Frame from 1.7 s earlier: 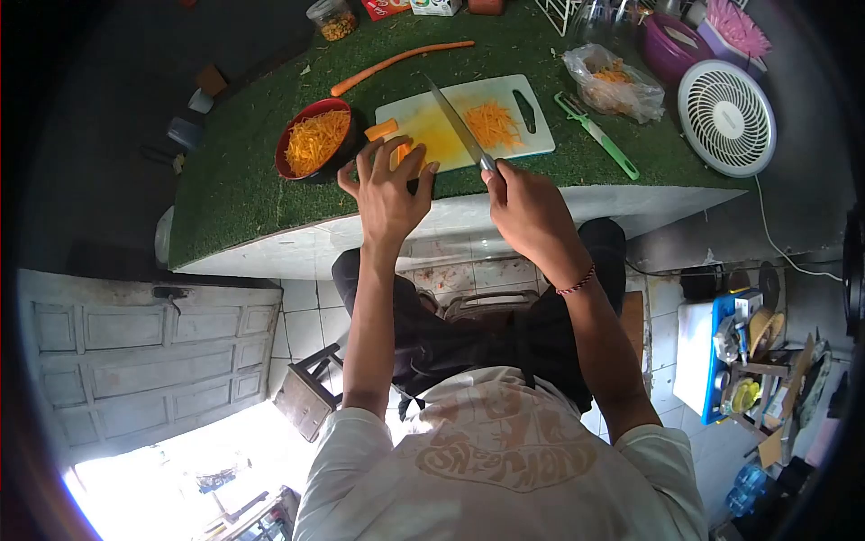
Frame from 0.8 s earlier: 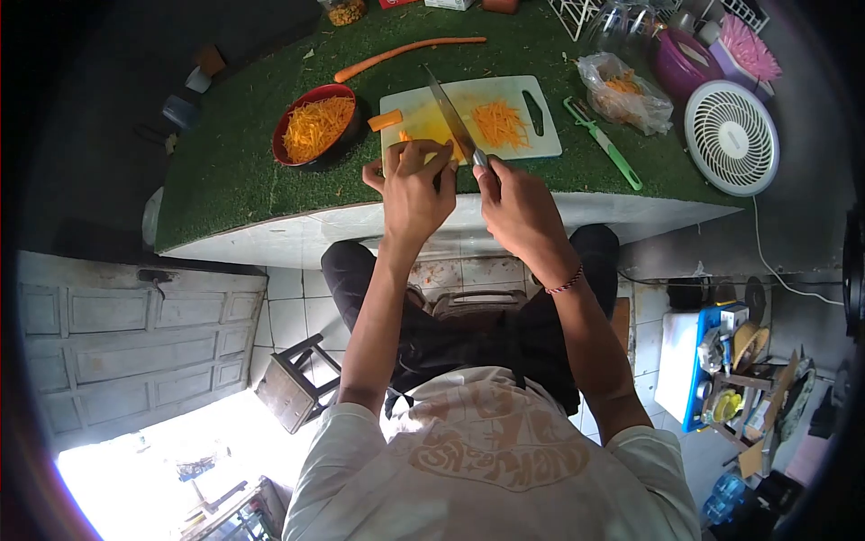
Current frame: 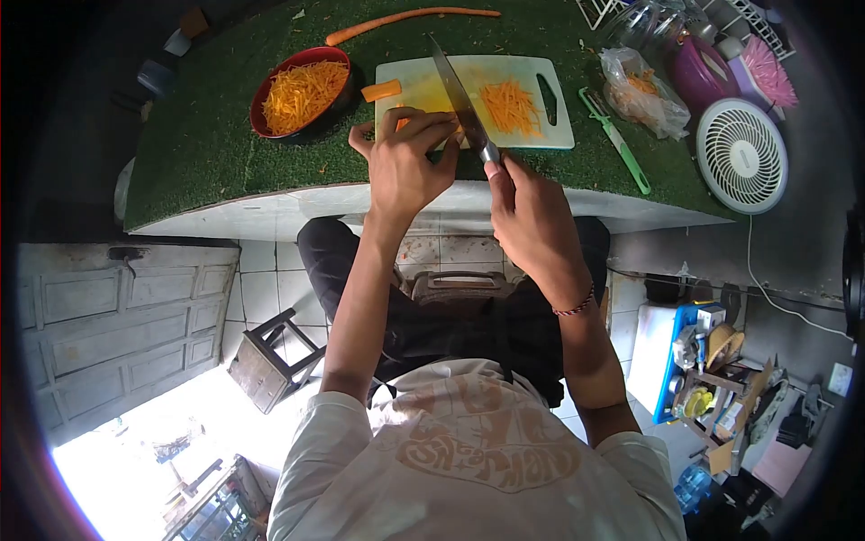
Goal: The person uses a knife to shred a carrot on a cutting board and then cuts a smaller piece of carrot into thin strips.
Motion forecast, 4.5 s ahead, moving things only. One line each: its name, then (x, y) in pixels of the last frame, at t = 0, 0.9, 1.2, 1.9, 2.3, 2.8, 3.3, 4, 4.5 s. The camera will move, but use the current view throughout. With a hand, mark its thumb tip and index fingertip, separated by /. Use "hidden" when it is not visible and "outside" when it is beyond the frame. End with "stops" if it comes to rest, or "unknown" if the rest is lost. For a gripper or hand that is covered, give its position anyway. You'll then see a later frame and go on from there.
kitchen knife: (469, 114) (465, 109) (466, 113) (454, 90) (461, 110) (458, 118) (461, 107) (456, 91) (460, 114)
right hand: (489, 169)/(497, 178) (485, 162)/(492, 178) (485, 168)/(491, 180) (469, 131)/(483, 143) (478, 158)/(489, 175) (464, 171)/(479, 177) (478, 153)/(486, 169) (470, 127)/(481, 144) (476, 163)/(488, 178)

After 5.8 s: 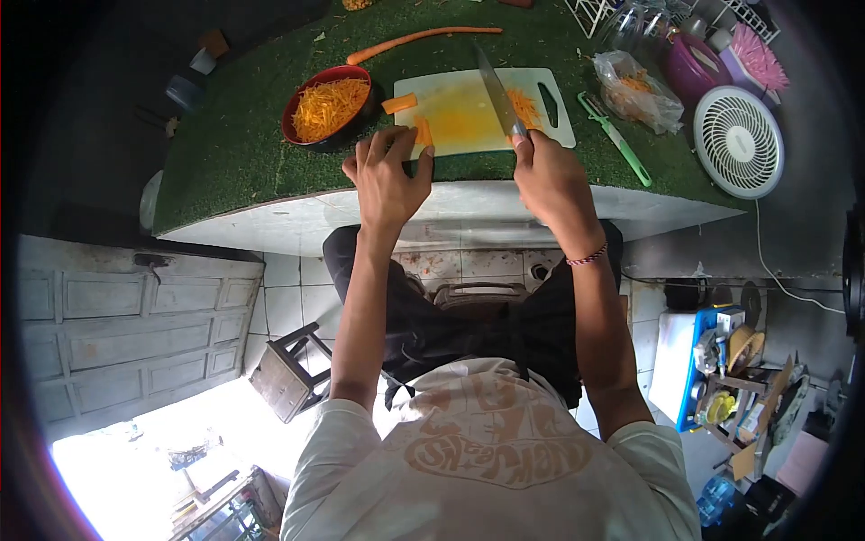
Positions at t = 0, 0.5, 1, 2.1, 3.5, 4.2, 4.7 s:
kitchen knife: (503, 105) (479, 120) (480, 123) (475, 120) (474, 125) (476, 110) (473, 124)
thin carrot slices: (423, 134) (423, 132) (442, 127) (468, 137) stops
left hand: (424, 153)/(414, 135) (420, 148)/(416, 136) (440, 142)/(440, 135) (467, 158)/(465, 135) stops
right hand: (515, 139)/(520, 157) (493, 161)/(503, 171) (497, 168)/(506, 177) (494, 165)/(501, 180) (489, 178)/(500, 179) (489, 150)/(497, 163) (486, 173)/(498, 183)

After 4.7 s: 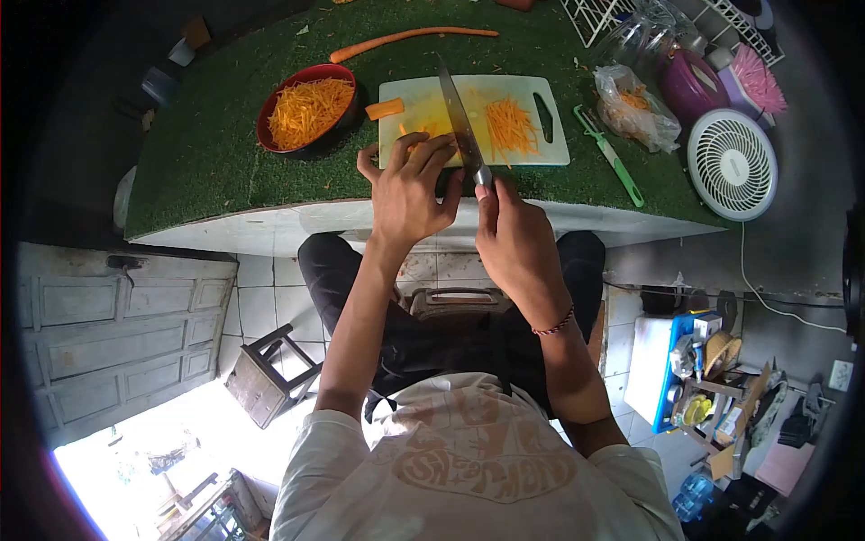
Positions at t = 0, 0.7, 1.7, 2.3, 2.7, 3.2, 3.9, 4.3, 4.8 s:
kitchen knife: (466, 138) (476, 116) (472, 138) (467, 126) (467, 122) (471, 137) (468, 121) (469, 139) (469, 141)
right hand: (478, 192)/(489, 203) (492, 157)/(493, 172) (486, 191)/(493, 206) (479, 176)/(484, 190) (482, 166)/(484, 182) (485, 189)/(490, 201) (482, 150)/(487, 179) (481, 187)/(489, 201) (479, 198)/(490, 210)

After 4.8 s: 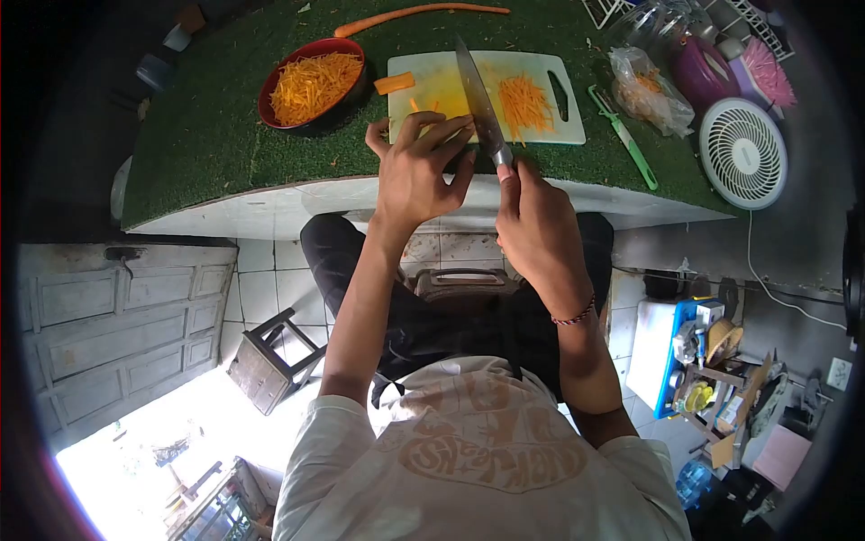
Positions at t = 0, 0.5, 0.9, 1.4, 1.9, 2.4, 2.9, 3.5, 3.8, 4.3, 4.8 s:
kitchen knife: (485, 116) (484, 117) (478, 111) (488, 111) (485, 118) (477, 99) (495, 97) (481, 106) (486, 112) (479, 120) (484, 127)
left hand: (466, 157)/(468, 135) (467, 157)/(468, 136) (466, 159)/(468, 136) (467, 159)/(469, 136) (465, 162)/(468, 137) (469, 159)/(469, 136) (468, 157)/(466, 133) (440, 130)/(431, 101) (437, 134)/(429, 112) (447, 142)/(445, 125) (450, 144)/(453, 122)
right hand: (496, 175)/(507, 187) (497, 175)/(507, 184) (483, 163)/(498, 172) (500, 161)/(507, 177) (490, 176)/(504, 185) (478, 141)/(494, 154) (514, 139)/(514, 158) (496, 155)/(503, 168) (502, 165)/(508, 175) (505, 168)/(509, 179) (513, 175)/(516, 195)

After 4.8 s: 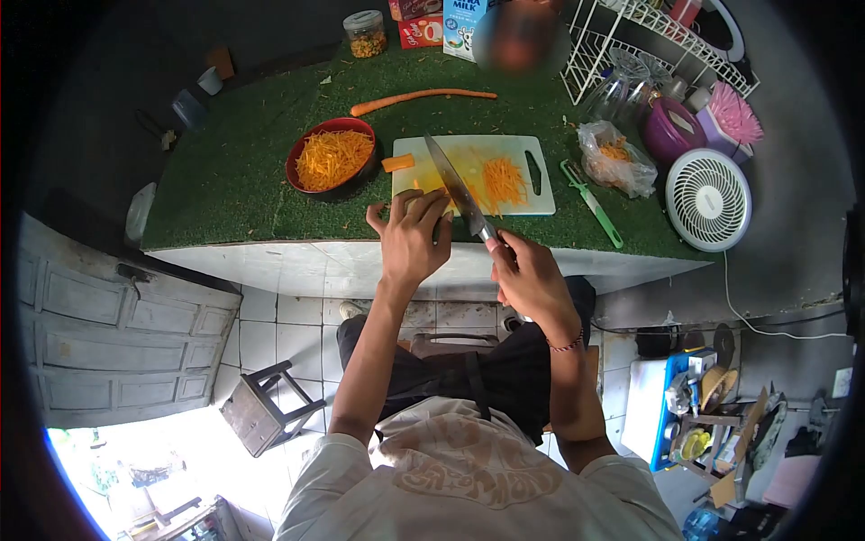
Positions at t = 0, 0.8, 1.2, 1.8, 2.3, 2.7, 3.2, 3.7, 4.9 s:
kitchen knife: (466, 203) (470, 200) (472, 195) (467, 198) (462, 193) (458, 175) (458, 188) (464, 187) (465, 194)
left hand: (441, 217)/(444, 198) (445, 220)/(444, 196) (454, 223)/(453, 194) (455, 225)/(452, 200) (454, 225)/(452, 202) (454, 225)/(452, 203) (433, 216)/(425, 193) (457, 226)/(448, 201) (457, 230)/(454, 203)
right hand: (489, 242)/(492, 259) (492, 237)/(493, 254) (494, 237)/(496, 252) (489, 239)/(492, 253) (477, 243)/(487, 248) (470, 206)/(478, 214) (477, 224)/(479, 240) (482, 226)/(484, 237) (478, 238)/(483, 242)

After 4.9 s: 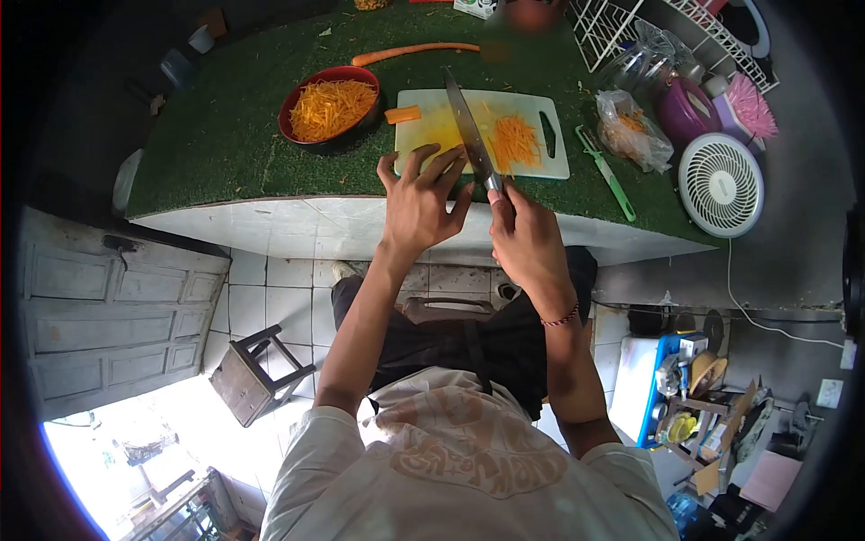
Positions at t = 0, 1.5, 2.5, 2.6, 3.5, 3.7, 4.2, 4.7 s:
kitchen knife: (477, 150) (489, 134) (501, 143) (497, 140) (500, 138) (500, 136) (501, 144) (483, 158)
left hand: (465, 189)/(463, 159) (460, 180)/(458, 160) (513, 170)/(505, 127) (514, 170)/(512, 130) (518, 163)/(514, 130) (520, 180)/(518, 144) (423, 121)/(427, 103) (418, 128)/(423, 120)
right hand: (490, 198)/(494, 202) (507, 163)/(500, 178) (516, 208)/(525, 172) (513, 209)/(521, 173) (512, 201)/(520, 170) (515, 202)/(525, 169) (516, 199)/(511, 190) (501, 208)/(497, 207)

